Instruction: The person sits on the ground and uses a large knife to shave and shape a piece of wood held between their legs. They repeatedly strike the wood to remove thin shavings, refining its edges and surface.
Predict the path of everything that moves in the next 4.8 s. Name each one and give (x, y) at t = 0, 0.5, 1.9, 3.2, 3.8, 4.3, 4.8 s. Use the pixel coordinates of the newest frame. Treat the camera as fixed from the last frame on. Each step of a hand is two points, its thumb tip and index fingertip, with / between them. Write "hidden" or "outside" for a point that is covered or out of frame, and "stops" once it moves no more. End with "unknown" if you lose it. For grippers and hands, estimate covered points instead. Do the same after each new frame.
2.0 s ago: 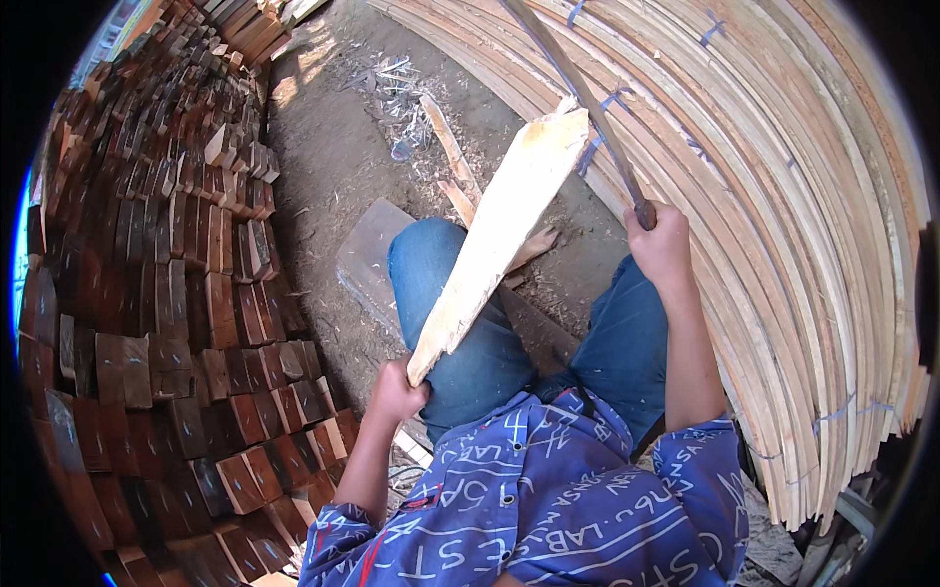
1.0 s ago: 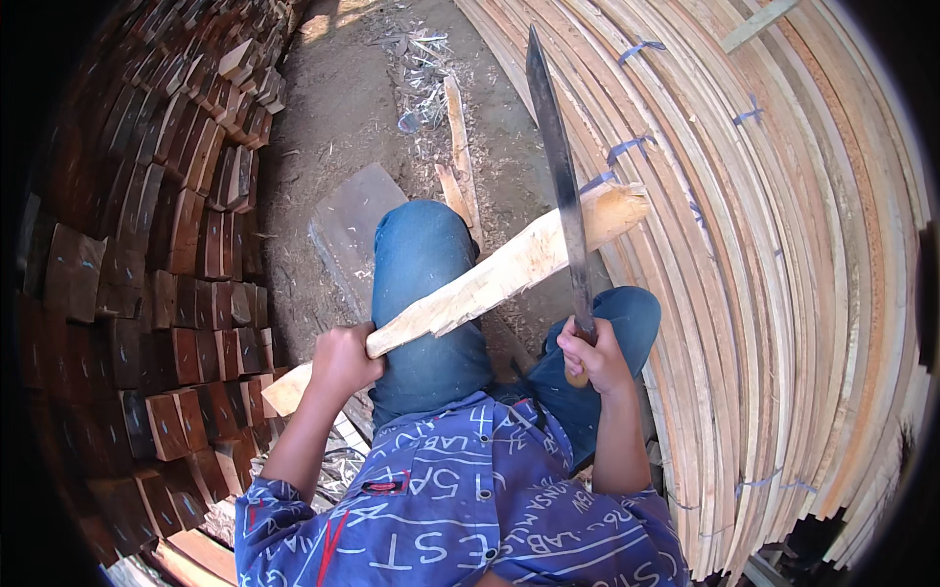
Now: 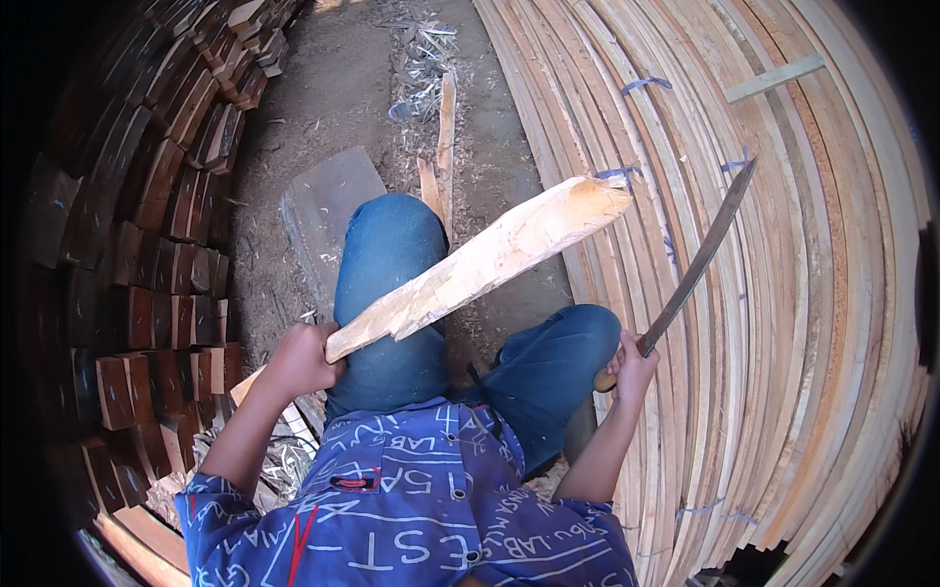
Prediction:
pale carved wooden slat: (438, 291) (442, 282) (468, 299) (483, 294) (465, 280) (464, 275) (445, 269)
large machete with wooden handle: (696, 270) (577, 206) (472, 228) (671, 229) (554, 196) (655, 226) (619, 221)
left hand: (339, 361)/(338, 351) (368, 375)/(351, 384) (403, 377)/(382, 369) (405, 370)/(389, 364) (380, 367)/(357, 360) (361, 341)/(340, 337) (338, 326)/(330, 323)
right hand: (626, 328)/(629, 345) (567, 333)/(579, 351) (581, 291)/(590, 284) (626, 309)/(628, 332) (541, 321)/(544, 324) (596, 321)/(601, 327) (574, 329)/(584, 322)

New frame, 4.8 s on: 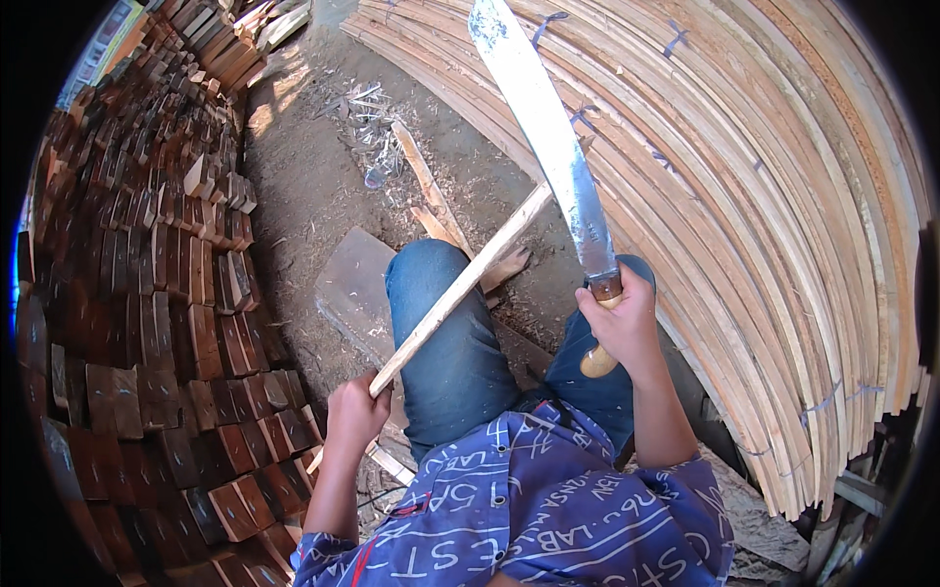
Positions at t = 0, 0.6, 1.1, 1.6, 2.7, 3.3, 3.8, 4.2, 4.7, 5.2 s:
pale carved wooden slat: (452, 298) (455, 302) (453, 303) (458, 311) (473, 306) (469, 304) (468, 305) (470, 303) (463, 291) (440, 288)
large machete with wooden handle: (566, 173) (575, 194) (562, 181) (564, 184) (572, 178) (528, 205) (515, 226) (520, 223) (514, 231) (442, 251)
left hand: (384, 387)/(378, 387) (376, 380)/(370, 380) (382, 377)/(376, 379) (401, 378)/(394, 378) (422, 366)/(416, 371) (420, 367)/(415, 370) (422, 366)/(416, 369) (420, 369)/(415, 370) (421, 368)/(415, 373) (412, 401)/(407, 396)
right hand: (579, 296)/(589, 284) (607, 316)/(611, 301) (579, 309)/(585, 293) (590, 313)/(595, 297) (593, 310)/(597, 296) (572, 323)/(576, 310) (570, 330)/(572, 312) (569, 339)/(572, 316) (540, 349)/(545, 331) (516, 339)/(528, 327)

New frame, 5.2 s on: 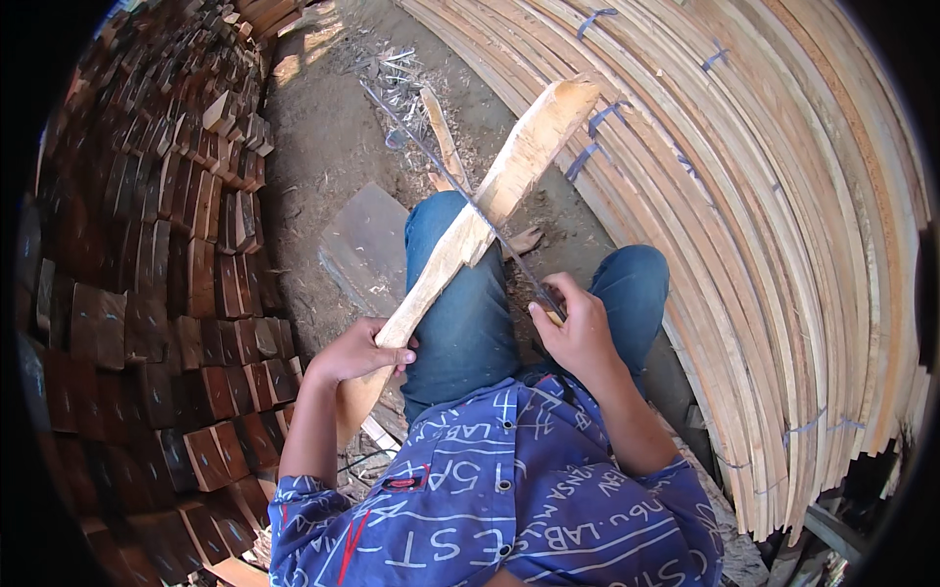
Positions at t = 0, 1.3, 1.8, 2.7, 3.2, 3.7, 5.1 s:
pale carved wooden slat: (461, 245) (486, 230) (483, 241) (482, 231) (486, 230) (488, 231) (494, 227)
large machete with wooden handle: (473, 205) (493, 188) (479, 223) (469, 206) (498, 159) (490, 176) (483, 184)
left hand: (417, 356)/(411, 351) (435, 314)/(415, 321) (438, 317)/(418, 327) (433, 317)/(416, 315) (436, 315)/(418, 316) (435, 314)/(417, 321) (441, 309)/(421, 321)
right hand: (535, 304)/(548, 293) (586, 234)/(601, 221) (574, 233)/(584, 217) (570, 237)/(580, 223) (593, 228)/(604, 220) (585, 221)/(594, 212) (576, 238)/(583, 230)

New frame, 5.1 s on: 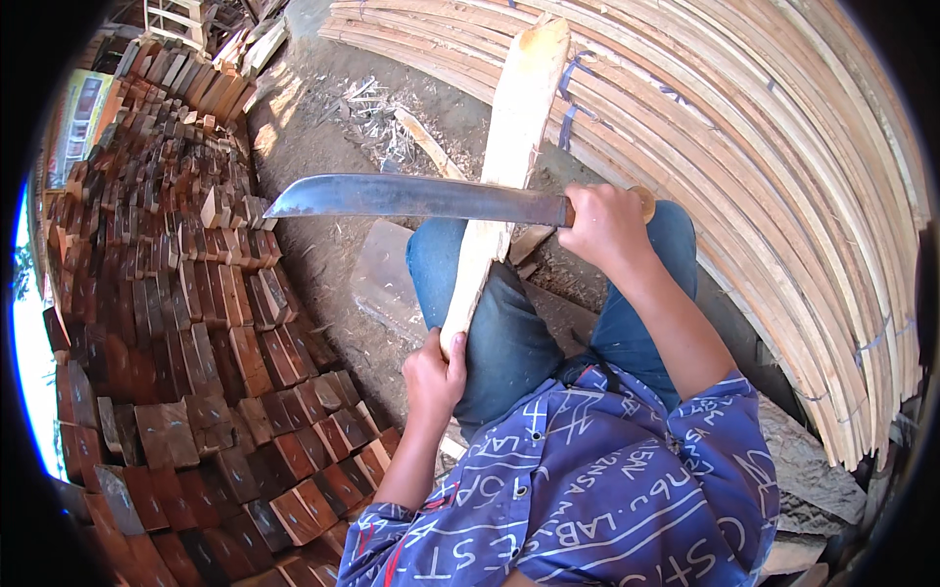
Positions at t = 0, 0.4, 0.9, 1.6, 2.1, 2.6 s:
large machete with wooden handle: (458, 200) (476, 139) (475, 147) (476, 135) (447, 206) (459, 224)
right hand: (571, 220)/(576, 209) (584, 191)/(592, 182) (582, 176)/(587, 169) (584, 174)/(589, 166) (566, 232)/(571, 224) (581, 249)/(581, 231)

